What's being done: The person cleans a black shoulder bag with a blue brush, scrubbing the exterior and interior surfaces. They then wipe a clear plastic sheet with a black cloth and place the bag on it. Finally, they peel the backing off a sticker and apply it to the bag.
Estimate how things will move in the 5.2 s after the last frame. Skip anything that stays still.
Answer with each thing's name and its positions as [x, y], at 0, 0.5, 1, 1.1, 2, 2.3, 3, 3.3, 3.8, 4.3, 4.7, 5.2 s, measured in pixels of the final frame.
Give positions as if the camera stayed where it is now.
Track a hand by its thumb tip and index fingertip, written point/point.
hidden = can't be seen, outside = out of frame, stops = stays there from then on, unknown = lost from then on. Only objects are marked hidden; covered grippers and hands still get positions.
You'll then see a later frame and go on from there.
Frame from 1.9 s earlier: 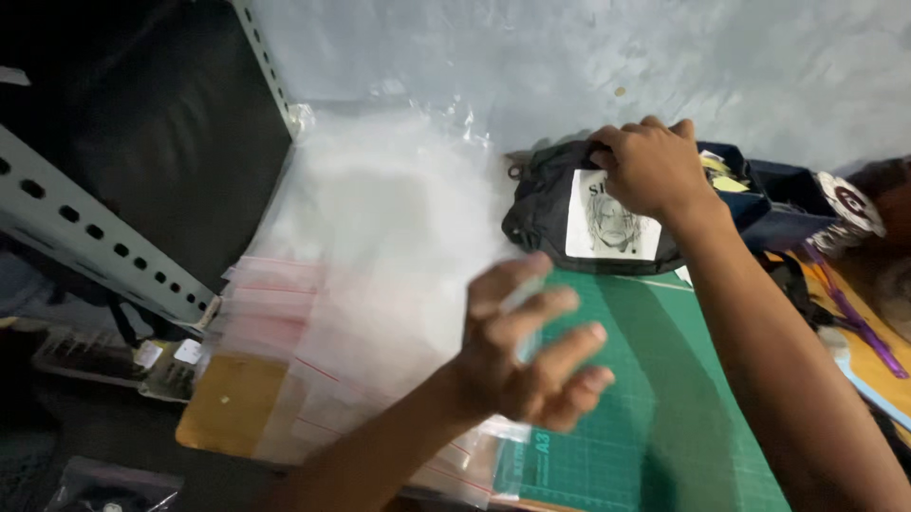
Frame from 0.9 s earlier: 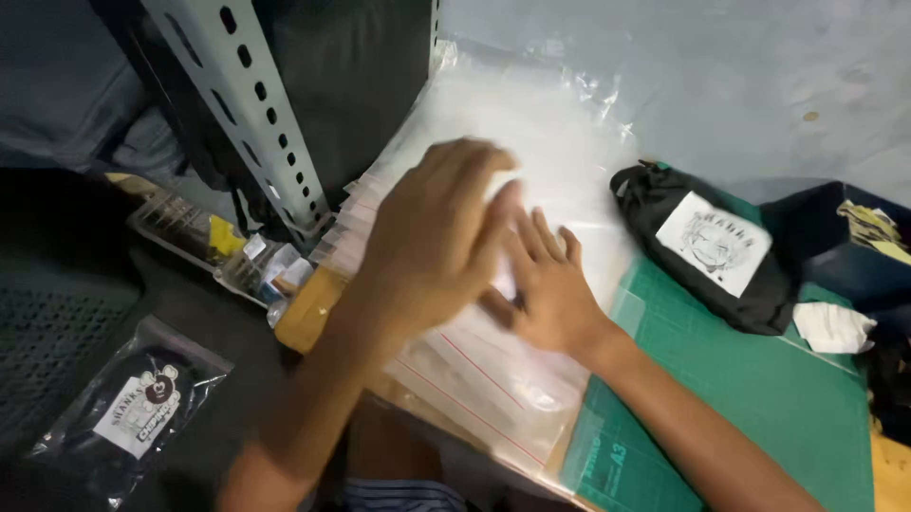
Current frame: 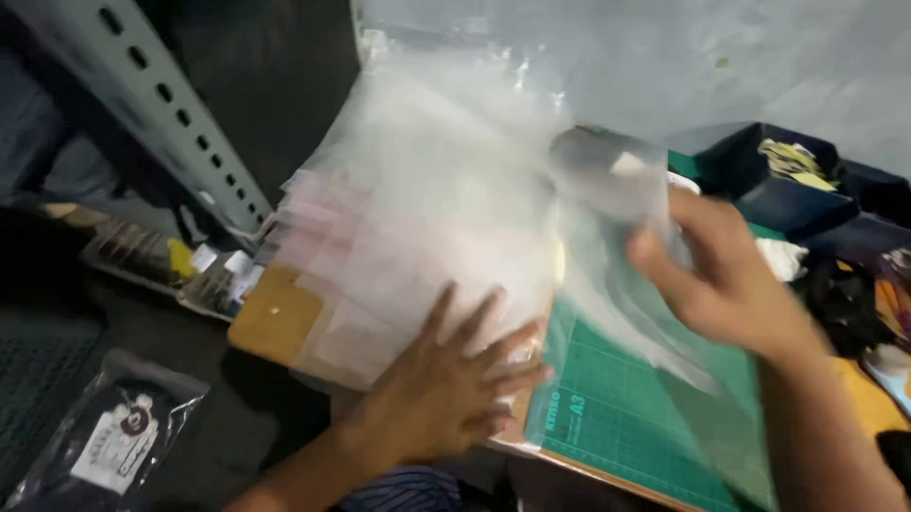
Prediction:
clear plastic zip bag: [626, 270] [728, 389] [694, 386] stops
black wiping cloth: [897, 458] [897, 458] [897, 458] [884, 454] [718, 404] [700, 395] [752, 354] [696, 335] [740, 328] [774, 329] [745, 326] [764, 317]
left hand: [519, 432]/[549, 366] [536, 374]/[562, 329] [485, 339]/[515, 301] [506, 355]/[534, 311] [616, 477]/[617, 417] [621, 473]/[611, 404] [623, 470]/[633, 391] [619, 469]/[634, 388] [623, 470]/[634, 386] [619, 464]/[633, 385] [616, 467]/[630, 389] [624, 461]/[630, 386]
right hand: [632, 243]/[606, 224] [815, 465]/[732, 426] [836, 406]/[821, 377] [887, 396]/[880, 367] [649, 445]/[655, 400] [609, 450]/[618, 394] [701, 450]/[702, 376] [651, 386]/[648, 346] [729, 397]/[709, 330] [734, 381]/[731, 336] [679, 383]/[696, 338] [723, 385]/[711, 327]

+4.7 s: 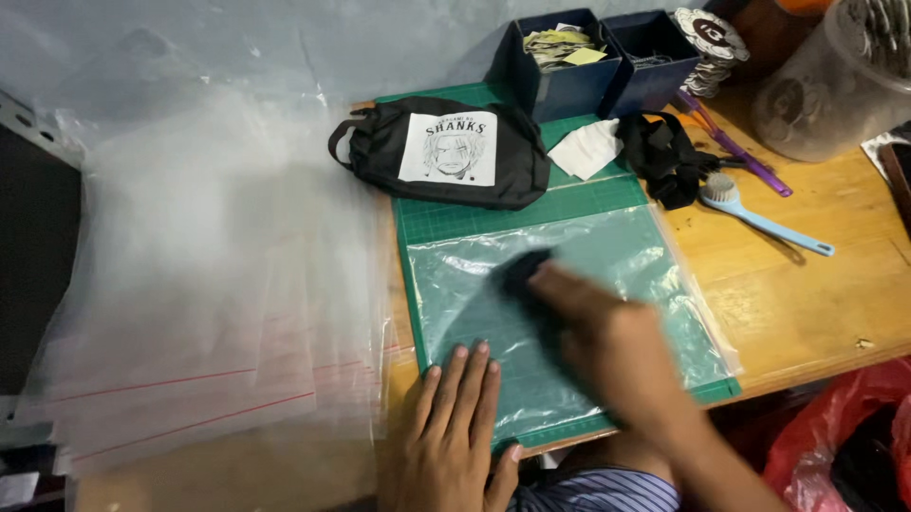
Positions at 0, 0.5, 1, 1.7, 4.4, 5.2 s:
black wiping cloth: [527, 276] [564, 233] [628, 336] [599, 333] [740, 279] [740, 279]
left hand: [521, 443]/[497, 363] [518, 440]/[496, 361] [518, 440]/[500, 361] [518, 452]/[497, 369] [799, 511]/[825, 456] [720, 57]/[723, 24]
right hand: [543, 324]/[533, 276] [593, 291]/[560, 243] [654, 417]/[635, 348] [652, 407]/[614, 348] [660, 382]/[631, 300] [714, 106]/[740, 27]

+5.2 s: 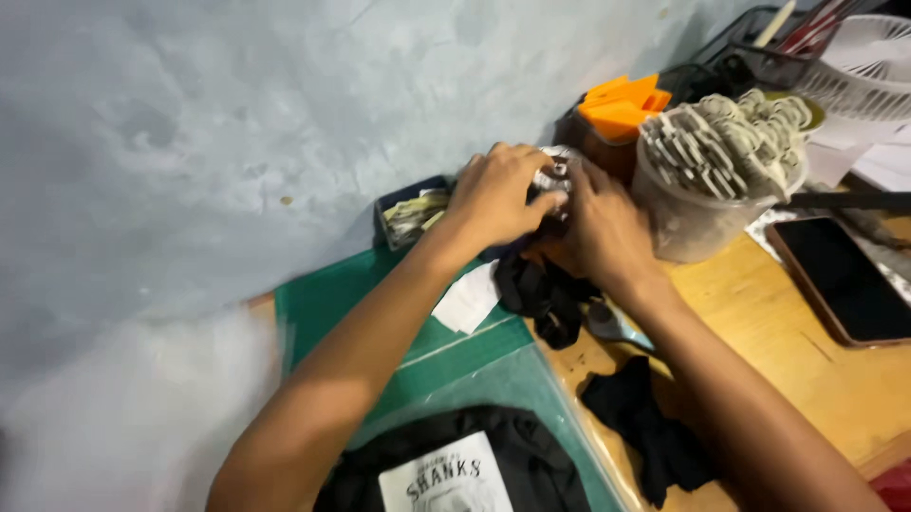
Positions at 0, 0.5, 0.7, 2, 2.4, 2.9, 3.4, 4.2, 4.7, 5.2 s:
brown and white crossbones tag: [555, 168] [563, 157] [565, 155] [554, 166] [412, 371] [444, 286] [439, 281] [398, 277] [397, 295] [369, 362]
thin tag string: hidden hidden hidden hidden hidden hidden hidden [520, 171] [509, 166] [493, 158]
left hand: [554, 200]/[551, 170] [562, 190]/[557, 189] [558, 185]/[562, 185] [557, 238]/[539, 197] [414, 369]/[415, 372] [446, 294]/[448, 290] [438, 293]/[443, 281] [395, 292]/[406, 283] [398, 309]/[400, 301] [374, 377]/[378, 363]
right hand: [574, 233]/[577, 164] [588, 224]/[589, 167] [593, 217]/[590, 163] [571, 192]/[557, 203] [447, 309]/[442, 311] [487, 187]/[485, 178] [507, 194]/[491, 184] [498, 157]/[505, 143] unknown

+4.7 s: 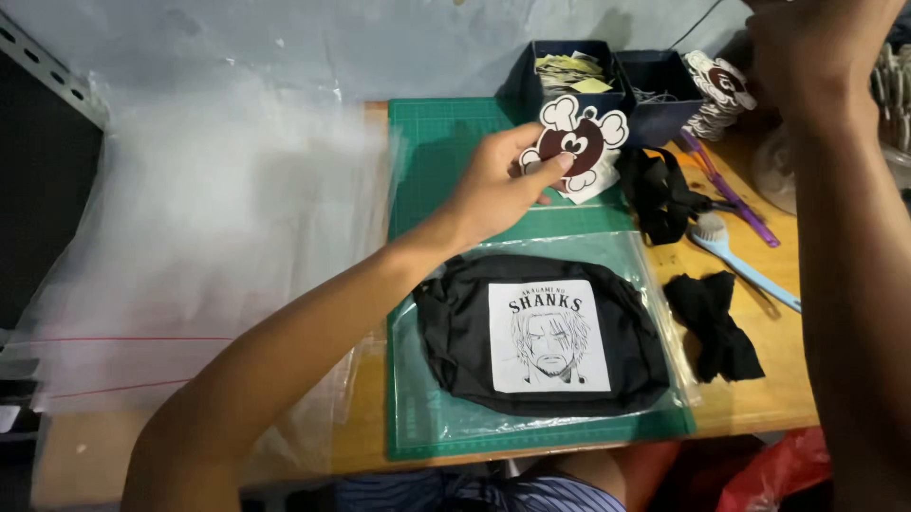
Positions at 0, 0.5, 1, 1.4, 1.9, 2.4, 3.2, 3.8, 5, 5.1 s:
brown and white crossbones tag: [574, 144] [554, 188] [463, 323] [445, 324] [425, 339] [392, 339] [460, 331] [471, 321] stops
thin tag string: [687, 62] [711, 34] [627, 131] [551, 217] [541, 244] [580, 218] [499, 271] [484, 319] stops
left hand: [570, 157]/[571, 152] [559, 201]/[555, 194] [481, 331]/[473, 327] [454, 337]/[453, 321] [435, 345]/[447, 316] [415, 338]/[417, 310] [458, 328]/[458, 307] [459, 337]/[468, 293] [469, 342]/[478, 295] [470, 342]/[478, 296]

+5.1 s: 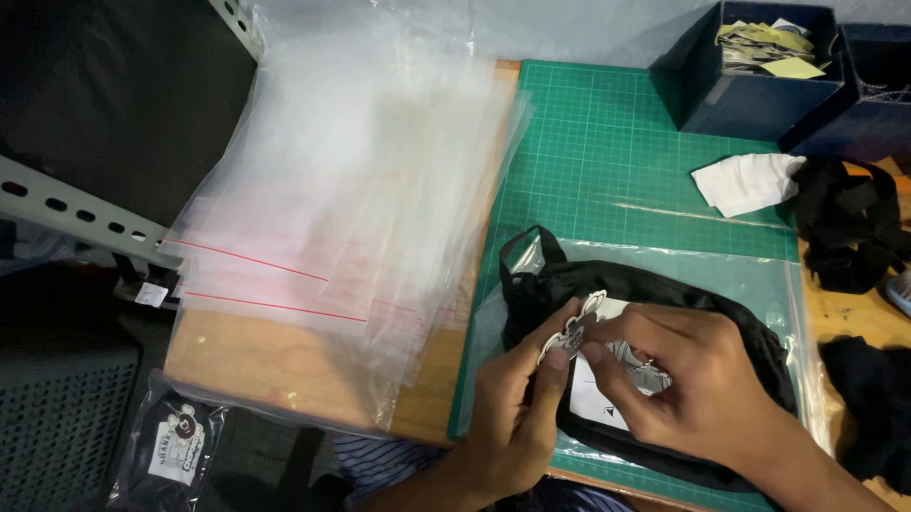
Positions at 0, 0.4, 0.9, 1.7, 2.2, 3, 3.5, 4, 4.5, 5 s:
brown and white crossbones tag: [572, 330] [573, 330] [580, 330] [574, 329] [568, 324] [574, 325] [588, 311] [582, 332] [576, 352] [561, 352]
left hand: [559, 353]/[579, 302] [560, 356]/[581, 303] [567, 361]/[579, 304] [558, 358]/[569, 297] [557, 363]/[562, 300] [565, 361]/[566, 300] [573, 370]/[582, 308] [569, 370]/[558, 300] [574, 372]/[555, 301] [551, 376]/[576, 336]
right hand: [589, 346]/[593, 351] [596, 338]/[595, 344] [594, 336]/[595, 340] [596, 345]/[596, 356] [599, 339]/[597, 338] [595, 342]/[594, 341] [596, 339]/[603, 325] [597, 342]/[574, 328] [605, 343]/[593, 327] [602, 350]/[574, 325]

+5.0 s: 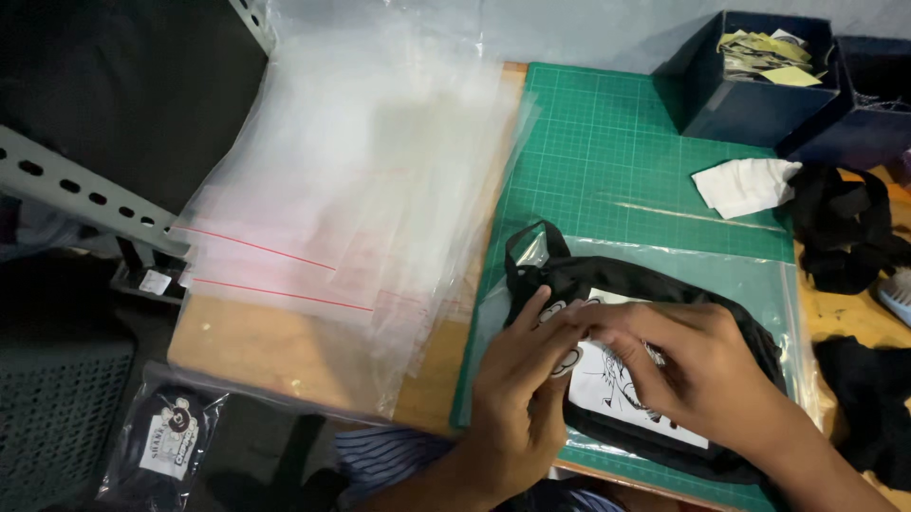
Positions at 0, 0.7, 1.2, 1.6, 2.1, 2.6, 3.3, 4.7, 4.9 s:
brown and white crossbones tag: [565, 338] [555, 344] [574, 341] [567, 317] [580, 320] [582, 323] [585, 321] [586, 336] [589, 333]
left hand: [555, 362]/[580, 324] [561, 359]/[569, 340] [562, 355]/[579, 330] [548, 348]/[559, 309] [561, 361]/[566, 308] [569, 365]/[578, 317] [572, 362]/[583, 311] [572, 364]/[590, 331] [565, 365]/[587, 332]
right hand: [605, 338]/[578, 314] [590, 357]/[572, 344] [592, 350]/[586, 300] [614, 330]/[607, 331] [605, 328]/[602, 318] [607, 320]/[601, 313] [610, 315]/[598, 314] [597, 346]/[592, 293] [605, 340]/[591, 288]

